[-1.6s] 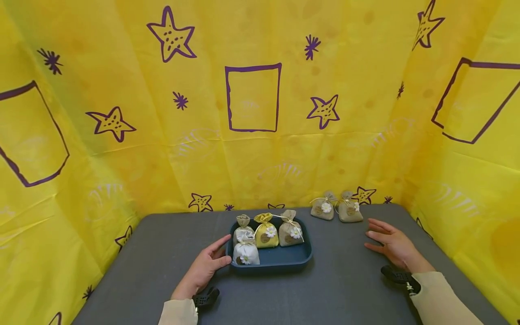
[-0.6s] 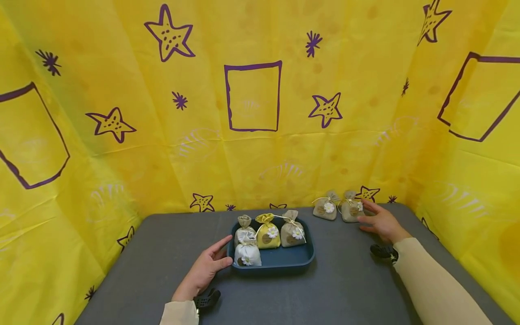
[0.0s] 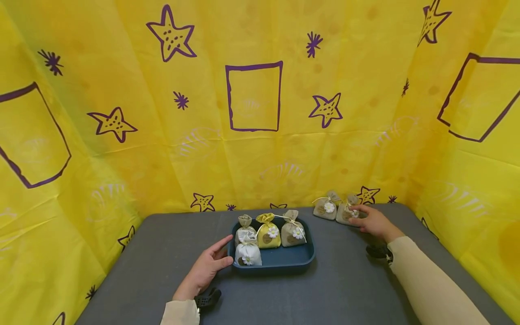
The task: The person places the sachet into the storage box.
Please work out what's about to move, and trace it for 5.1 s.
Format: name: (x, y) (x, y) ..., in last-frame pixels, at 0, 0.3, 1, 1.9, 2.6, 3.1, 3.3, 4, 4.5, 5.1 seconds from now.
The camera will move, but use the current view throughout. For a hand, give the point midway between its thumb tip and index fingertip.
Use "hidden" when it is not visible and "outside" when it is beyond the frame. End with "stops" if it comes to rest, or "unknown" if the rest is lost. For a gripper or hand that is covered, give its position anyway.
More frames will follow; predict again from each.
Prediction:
beige burlap sachet with white flower: (348, 213) (347, 215) (346, 223) (346, 227) (320, 225) (298, 231) (287, 234) (274, 247) (273, 251) (275, 252)
right hand: (347, 216) (346, 221) (346, 226) (346, 225) (321, 225) (297, 232) (287, 236) (271, 246) (272, 247) (291, 233)

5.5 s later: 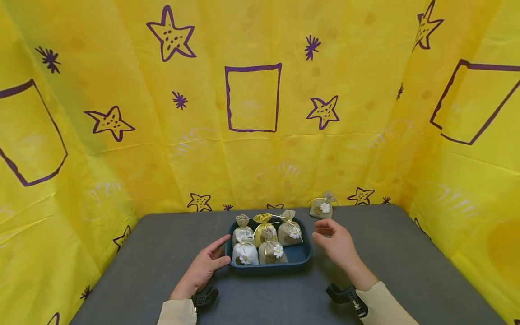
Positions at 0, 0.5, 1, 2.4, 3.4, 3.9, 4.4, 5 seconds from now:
beige burlap sachet with white flower: (321, 209) (321, 209) (321, 209) (322, 209) (319, 213) (322, 222) (330, 226) (322, 221)
right hand: (312, 232) (330, 235) (337, 229) (322, 209) (319, 217) (324, 225) (332, 228) (324, 222)

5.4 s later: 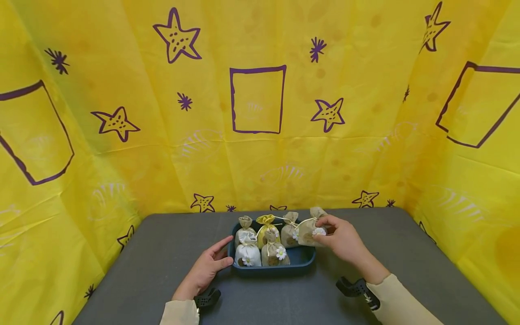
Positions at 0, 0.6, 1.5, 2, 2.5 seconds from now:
beige burlap sachet with white flower: (311, 231) (296, 243) (296, 249) stops
right hand: (313, 233) (295, 245) (296, 251) stops

